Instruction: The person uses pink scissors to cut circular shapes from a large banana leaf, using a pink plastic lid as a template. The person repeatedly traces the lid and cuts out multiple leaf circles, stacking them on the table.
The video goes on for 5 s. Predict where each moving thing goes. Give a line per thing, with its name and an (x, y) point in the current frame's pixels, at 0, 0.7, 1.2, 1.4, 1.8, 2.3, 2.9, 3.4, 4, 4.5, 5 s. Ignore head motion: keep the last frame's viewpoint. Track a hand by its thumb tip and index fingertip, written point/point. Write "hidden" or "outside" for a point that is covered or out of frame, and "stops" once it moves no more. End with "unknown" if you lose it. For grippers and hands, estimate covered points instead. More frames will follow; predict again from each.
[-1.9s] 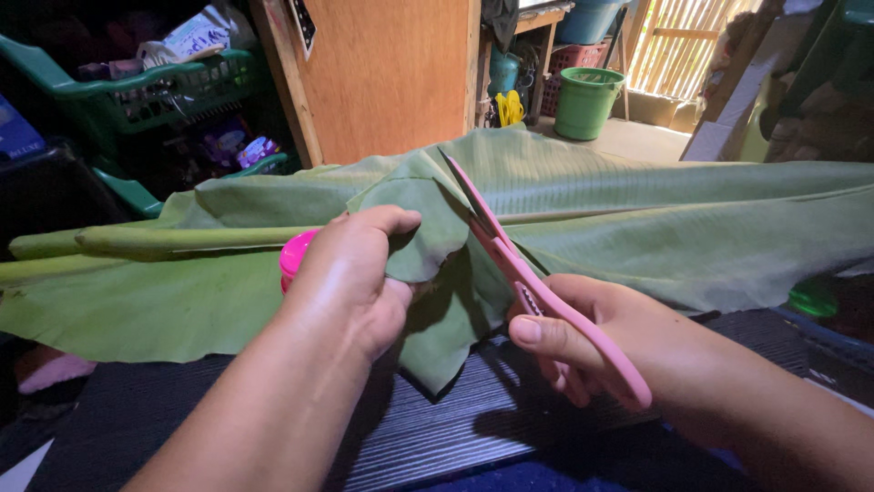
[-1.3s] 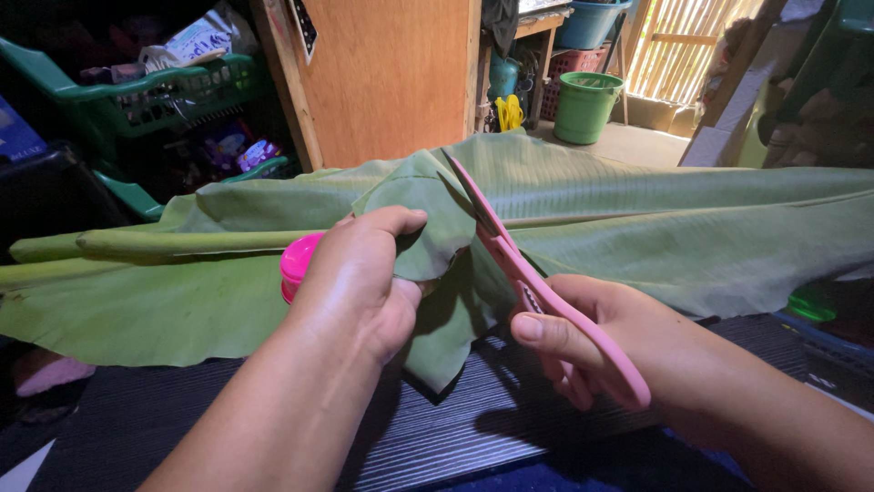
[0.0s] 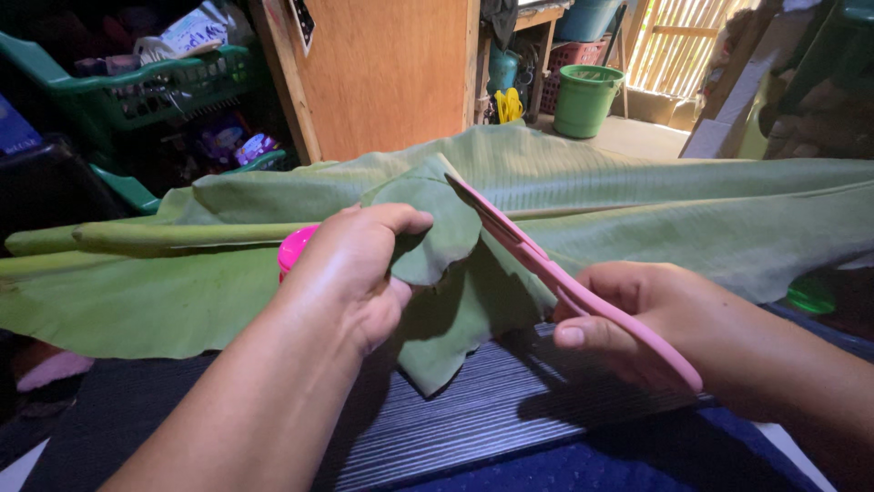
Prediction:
pink scissors: (538, 262) (548, 261) (543, 257) (542, 258) (547, 261) (554, 269) (550, 263) (548, 267) (558, 279) (555, 290) (573, 175)
banana leaf circle: (430, 230) (432, 234) (441, 237) (441, 238) (442, 239) (443, 245) (451, 248) (449, 255) (449, 261) (450, 278) (496, 303)
ragged banana leaf piece: (462, 317) (462, 312) (462, 314) (462, 315) (464, 316) (468, 318) (474, 315) (483, 322) (492, 320) (512, 307) (467, 300)
left hand: (424, 212)/(429, 201) (426, 218)/(441, 215) (433, 217)/(449, 216) (434, 218)/(447, 219) (436, 223)/(448, 226) (443, 233)/(451, 221) (450, 238)/(459, 224) (453, 248)/(472, 240) (451, 260)/(477, 260) (454, 278)/(486, 276) (500, 299)/(526, 272)
right hand: (553, 333)/(568, 332) (576, 337)/(573, 326) (556, 340)/(566, 319) (553, 339)/(570, 322) (567, 338)/(584, 324) (591, 338)/(594, 334) (589, 337)/(587, 336) (605, 342)/(601, 342) (619, 349)/(604, 338) (608, 357)/(582, 343) (546, 260)/(541, 239)

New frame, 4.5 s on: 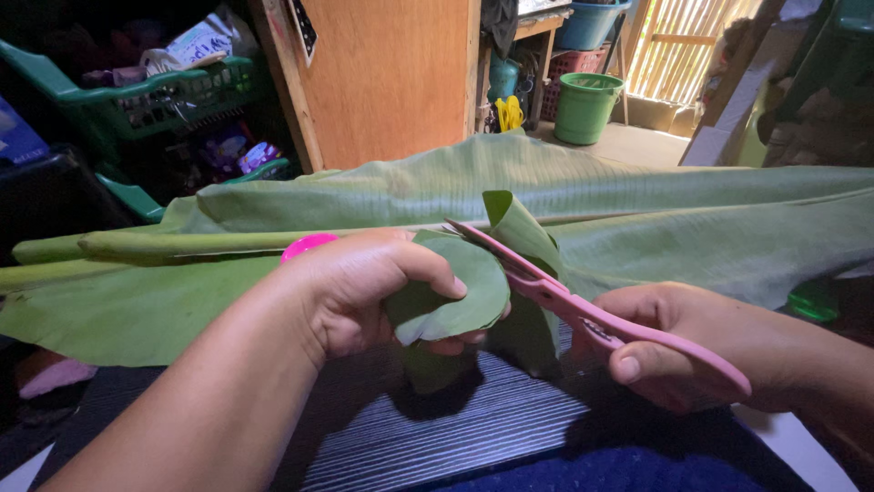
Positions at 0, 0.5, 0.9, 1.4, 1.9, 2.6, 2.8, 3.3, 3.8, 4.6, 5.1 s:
pink scissors: (557, 298) (575, 184) (567, 151) (574, 175) (509, 254) (511, 269) (509, 270) (508, 268) (515, 289) stops
banana leaf circle: (453, 287) (499, 312) (496, 267) (470, 237) (411, 214) (425, 230) (424, 230) (419, 234) (418, 254) (430, 260) (428, 261)
ragged banana leaf piece: (516, 317) (471, 310) stops
left hand: (458, 287)/(489, 284) (503, 308)/(529, 280) (502, 263)/(508, 236) (483, 230)/(486, 222) (427, 206)/(417, 200) (441, 216)/(438, 208) (437, 212)/(439, 212) (434, 217)/(436, 214) (432, 234)/(435, 236) (443, 240)/(449, 245) (442, 242)/(454, 248)
right hand: (612, 366)/(584, 351) (548, 268)/(543, 247) (532, 238)/(528, 214) (514, 234)/(522, 214) (511, 324)/(494, 339) (502, 335)/(495, 352) (509, 344)/(509, 361) (508, 350)/(514, 343) (525, 377)/(531, 359) (526, 376)/(534, 354) (534, 384)/(541, 354)

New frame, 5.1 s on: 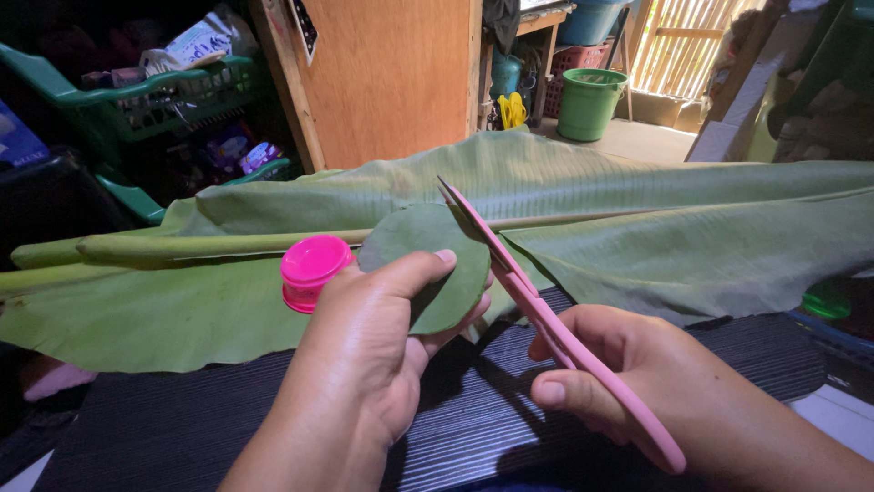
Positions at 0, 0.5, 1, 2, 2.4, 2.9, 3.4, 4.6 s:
pink scissors: (520, 291) (526, 289) (535, 293) (545, 300) (535, 261) (478, 257) stops
banana leaf circle: (426, 267) (437, 280) (436, 286) (409, 294) (311, 359) (216, 379) (194, 352) (194, 352)
left hand: (440, 247)/(453, 253) (454, 260)/(458, 247) (456, 269)/(457, 256) (429, 289)/(429, 286) (339, 312)/(340, 301) (241, 339)/(207, 303) (269, 365)/(195, 291) (354, 295)/(296, 210)
right hand: (536, 392)/(543, 360) (534, 384)/(547, 356) (562, 389)/(578, 363) (567, 378)/(595, 365) (523, 330)/(535, 297) (513, 317)/(524, 280) (509, 317)/(526, 274) (518, 317)/(529, 274)

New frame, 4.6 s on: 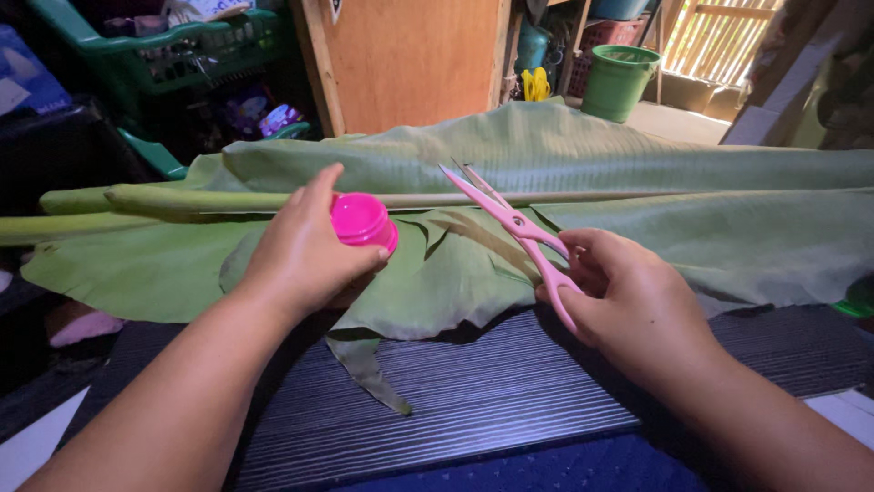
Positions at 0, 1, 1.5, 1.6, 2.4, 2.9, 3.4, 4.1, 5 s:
pink scissors: (519, 225) (527, 223) (527, 223) (526, 223) (552, 200) (572, 209) (606, 256) stops
pink plastic lid: (362, 225) (203, 231) (215, 244) stops
banana leaf circle: (242, 262) (242, 262) (298, 266) (300, 266) (312, 210) (466, 223) (582, 197) (577, 190) (568, 119)
ragged banana leaf piece: (440, 282) (440, 282) (440, 282) (440, 282) (440, 282) (440, 282) (502, 281) (431, 233) (478, 183)
left hand: (385, 253)/(331, 162) (287, 261)/(274, 232) (315, 292)/(302, 241) (302, 268)/(303, 237) (264, 172)/(266, 180) (412, 193)/(402, 168) (450, 301)/(501, 242) (384, 228)/(414, 215) (411, 176)/(433, 150)
right hand: (553, 286)/(566, 245) (554, 282)/(570, 245) (556, 282)/(572, 245) (560, 284)/(572, 242) (567, 261)/(572, 225) (558, 236)/(557, 212) (602, 199)/(607, 163) (594, 182)/(598, 176) (578, 147)/(549, 166)

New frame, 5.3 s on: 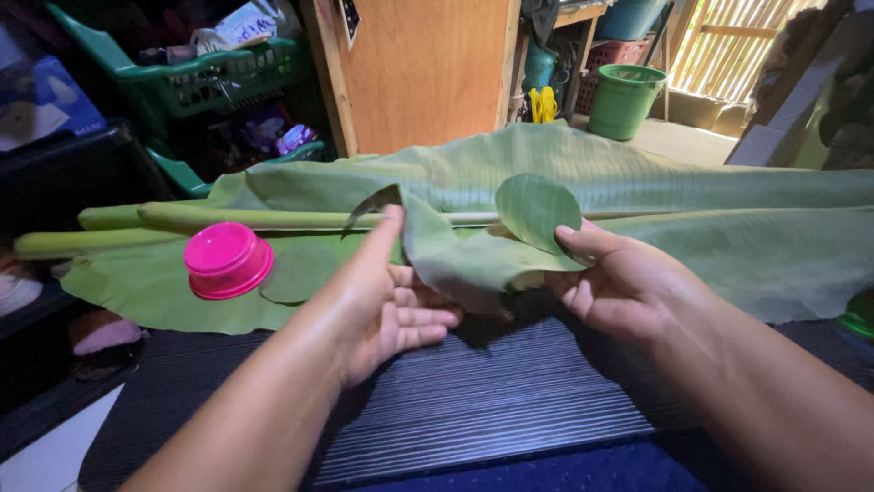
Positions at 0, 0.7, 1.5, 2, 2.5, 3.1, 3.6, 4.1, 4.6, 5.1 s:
pink scissors: (599, 275) (599, 275) (599, 275) (582, 229) (588, 229) (570, 243) (549, 251) (544, 262) stops
banana leaf circle: (538, 212) (540, 218) (483, 256) (456, 259) (452, 244) (418, 208) (448, 208) (444, 205) stops
ragged banana leaf piece: (467, 256) (475, 262) (432, 239) (482, 251) (460, 233) (431, 204) (452, 200) stops
left hand: (397, 221)/(434, 274) (446, 226)/(488, 233) (453, 239)/(491, 241) (446, 262)/(457, 253) (439, 244)/(455, 226) (398, 216)/(407, 197) (428, 218)/(438, 190) (423, 219)/(430, 187) (423, 219)/(423, 188) (420, 219)/(412, 187)
right hand: (571, 231)/(564, 229) (572, 222)/(567, 213) (496, 311)/(490, 284) (597, 273)/(613, 255) (613, 269)/(635, 220) (588, 278)/(579, 311) (564, 294)/(535, 317) (554, 318)/(558, 371) (539, 321)/(550, 366) (545, 334)/(547, 339)

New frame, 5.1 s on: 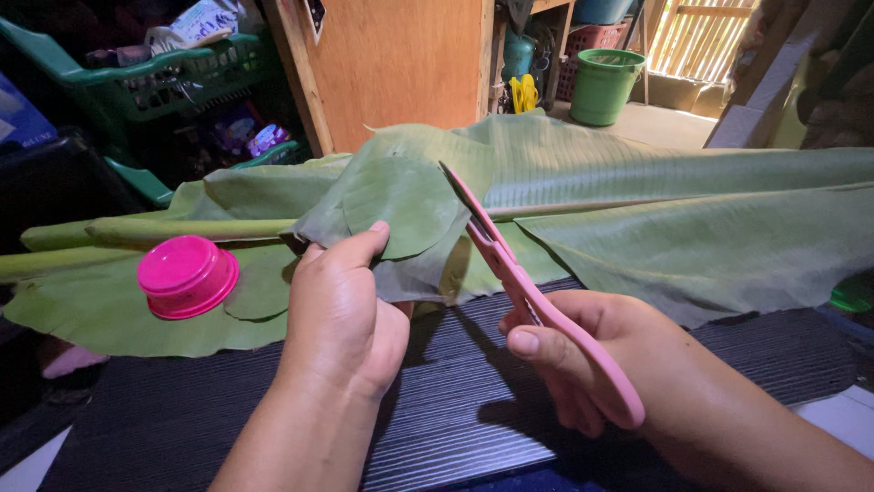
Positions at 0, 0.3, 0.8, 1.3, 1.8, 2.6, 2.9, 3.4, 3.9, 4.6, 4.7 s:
pink scissors: (507, 268) (505, 264) (509, 262) (515, 259) (517, 252) (532, 269) (529, 269) (520, 268) (524, 272) stops
banana leaf circle: (402, 208) (406, 211) (412, 213) (425, 217) (425, 220) (418, 231) (417, 232) (413, 235) (419, 240) stops
ragged banana leaf piece: (407, 200) (409, 204) (415, 206) (425, 210) (430, 213) (435, 217) (434, 220) (434, 223) (438, 227) (443, 233) (442, 234)
left hand: (378, 224)/(370, 190) (385, 225)/(384, 191) (391, 225)/(392, 188) (401, 230)/(405, 197) (397, 232)/(402, 192) (386, 240)/(402, 200) (387, 244)/(406, 207) (381, 249)/(409, 220) (385, 254)/(416, 233) stops
right hand: (514, 337)/(517, 340) (510, 323)/(513, 345) (511, 324)/(510, 335) (514, 308)/(539, 361) (520, 314)/(538, 334) (552, 343)/(557, 333) (551, 336)/(562, 334) (536, 340)/(543, 340) (546, 343)/(544, 332) (562, 342)/(560, 331) (564, 341)/(557, 336)

